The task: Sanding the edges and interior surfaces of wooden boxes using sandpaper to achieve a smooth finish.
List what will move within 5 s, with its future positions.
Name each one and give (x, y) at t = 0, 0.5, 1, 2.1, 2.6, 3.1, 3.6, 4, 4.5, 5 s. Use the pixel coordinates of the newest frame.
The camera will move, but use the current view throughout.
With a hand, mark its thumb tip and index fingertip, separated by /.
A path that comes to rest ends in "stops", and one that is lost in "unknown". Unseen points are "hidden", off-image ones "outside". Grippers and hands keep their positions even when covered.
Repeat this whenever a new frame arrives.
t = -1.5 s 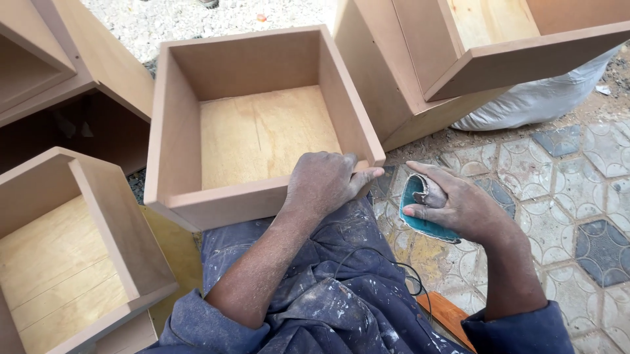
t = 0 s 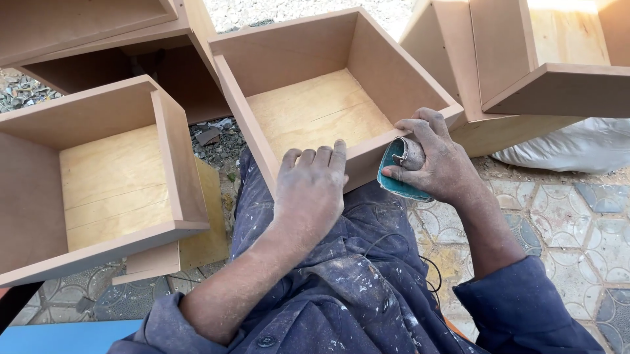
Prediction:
open wooden drawer box: (325, 108) (334, 105) (347, 107) (325, 111) (330, 109) (331, 109) (325, 112) (319, 114) (320, 117) (328, 120)
rolled teal-backed sandpaper: (402, 169) (341, 205) (442, 197) (325, 184) (328, 184) (413, 189) (399, 212) (366, 232) (360, 255) (384, 200)
left hand: (340, 177)/(336, 144) (326, 158)/(332, 134) (317, 163)/(320, 137) (256, 176)/(228, 151) (263, 146)/(252, 119) (324, 163)/(319, 134) (328, 129)/(304, 138) (349, 151)/(341, 161) (326, 154)/(318, 171) (316, 201)/(310, 170)
right hand: (387, 174)/(399, 127) (325, 214)/(333, 136) (429, 189)/(472, 143) (314, 187)/(332, 118) (317, 185)/(335, 118) (398, 187)/(431, 131) (382, 214)/(405, 152) (352, 246)/(352, 170) (346, 264)/(330, 204) (366, 208)/(373, 144)

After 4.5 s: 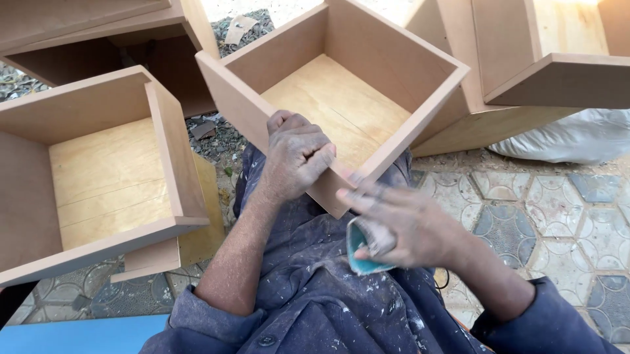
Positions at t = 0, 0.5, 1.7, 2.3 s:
open wooden drawer box: (330, 106) (336, 110) (343, 103) (340, 102)
rolled teal-backed sandpaper: (370, 244) (391, 190) (445, 175) (436, 182)
left hand: (336, 144)/(327, 161) (327, 190)/(319, 160) (335, 171)/(320, 147) (341, 173)/(322, 150)
right hand: (356, 253)/(339, 194) (374, 198)/(381, 134) (434, 176)/(462, 120) (426, 184)/(455, 128)

